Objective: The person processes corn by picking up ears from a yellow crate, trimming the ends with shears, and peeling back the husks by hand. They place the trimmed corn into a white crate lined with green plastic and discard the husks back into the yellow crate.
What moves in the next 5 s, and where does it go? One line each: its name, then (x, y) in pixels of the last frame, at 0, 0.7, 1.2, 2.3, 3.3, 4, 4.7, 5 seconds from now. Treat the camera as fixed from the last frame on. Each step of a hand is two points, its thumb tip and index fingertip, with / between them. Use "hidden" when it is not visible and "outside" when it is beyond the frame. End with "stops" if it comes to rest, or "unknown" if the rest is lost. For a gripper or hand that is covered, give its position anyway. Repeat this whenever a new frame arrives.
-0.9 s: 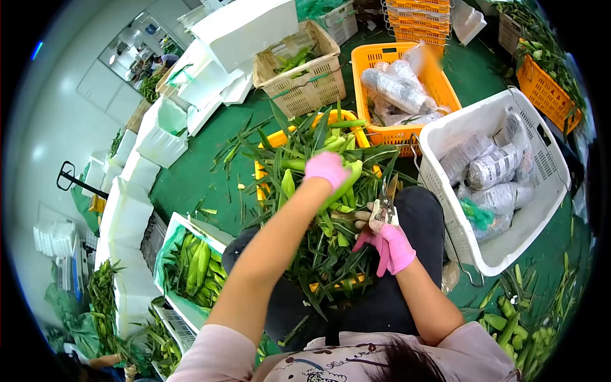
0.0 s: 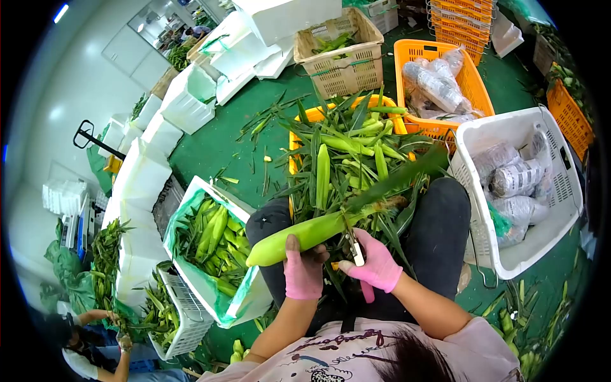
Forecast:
pink-handled shears: (355, 249) (390, 222) (344, 196) (361, 237) (363, 209) (365, 269) (349, 244) (361, 243)
green ear of corn: (301, 237) (217, 340) hidden hidden hidden hidden hidden hidden
green ear of corn: hidden hidden hidden (255, 194) (303, 200) (240, 201) (282, 222) (302, 228)
left hand: (290, 235)/(303, 231) (210, 341)/(222, 336) (226, 363)/(220, 362) (261, 222)/(242, 199) (302, 209)/(308, 191) (224, 211)/(238, 195) (286, 224)/(279, 206) (293, 226)/(305, 219)
right hand: (343, 264)/(348, 237) (392, 213)/(375, 214) (330, 197)/(337, 198) (354, 255)/(349, 242) (383, 198)/(370, 203) (374, 259)/(362, 265) (335, 266)/(337, 240) (350, 264)/(348, 234)

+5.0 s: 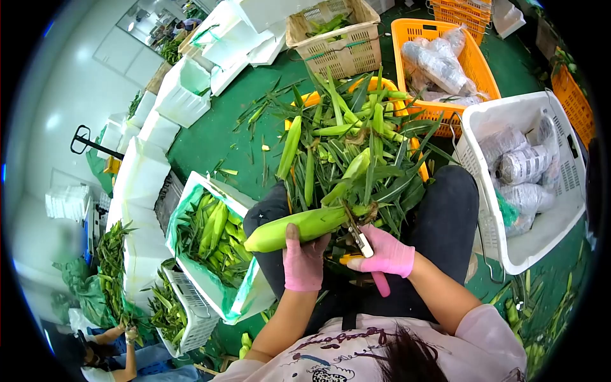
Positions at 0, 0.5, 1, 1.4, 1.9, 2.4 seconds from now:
pink-handled shears: (362, 242) (393, 209) (450, 210) (414, 240) (314, 320) (310, 300)
green ear of corn: (298, 227) (324, 212) (399, 197) (377, 222) (293, 291) hidden
left hand: (288, 226)/(302, 216) (299, 205)/(326, 201) (363, 191)/(359, 190) (375, 245)/(360, 253) (282, 286)/(314, 292) outside
right hand: (350, 265)/(348, 231) (376, 231)/(367, 217) (424, 224)/(422, 201) (387, 245)/(394, 221) (308, 326)/(295, 314) (317, 328)/(298, 303)

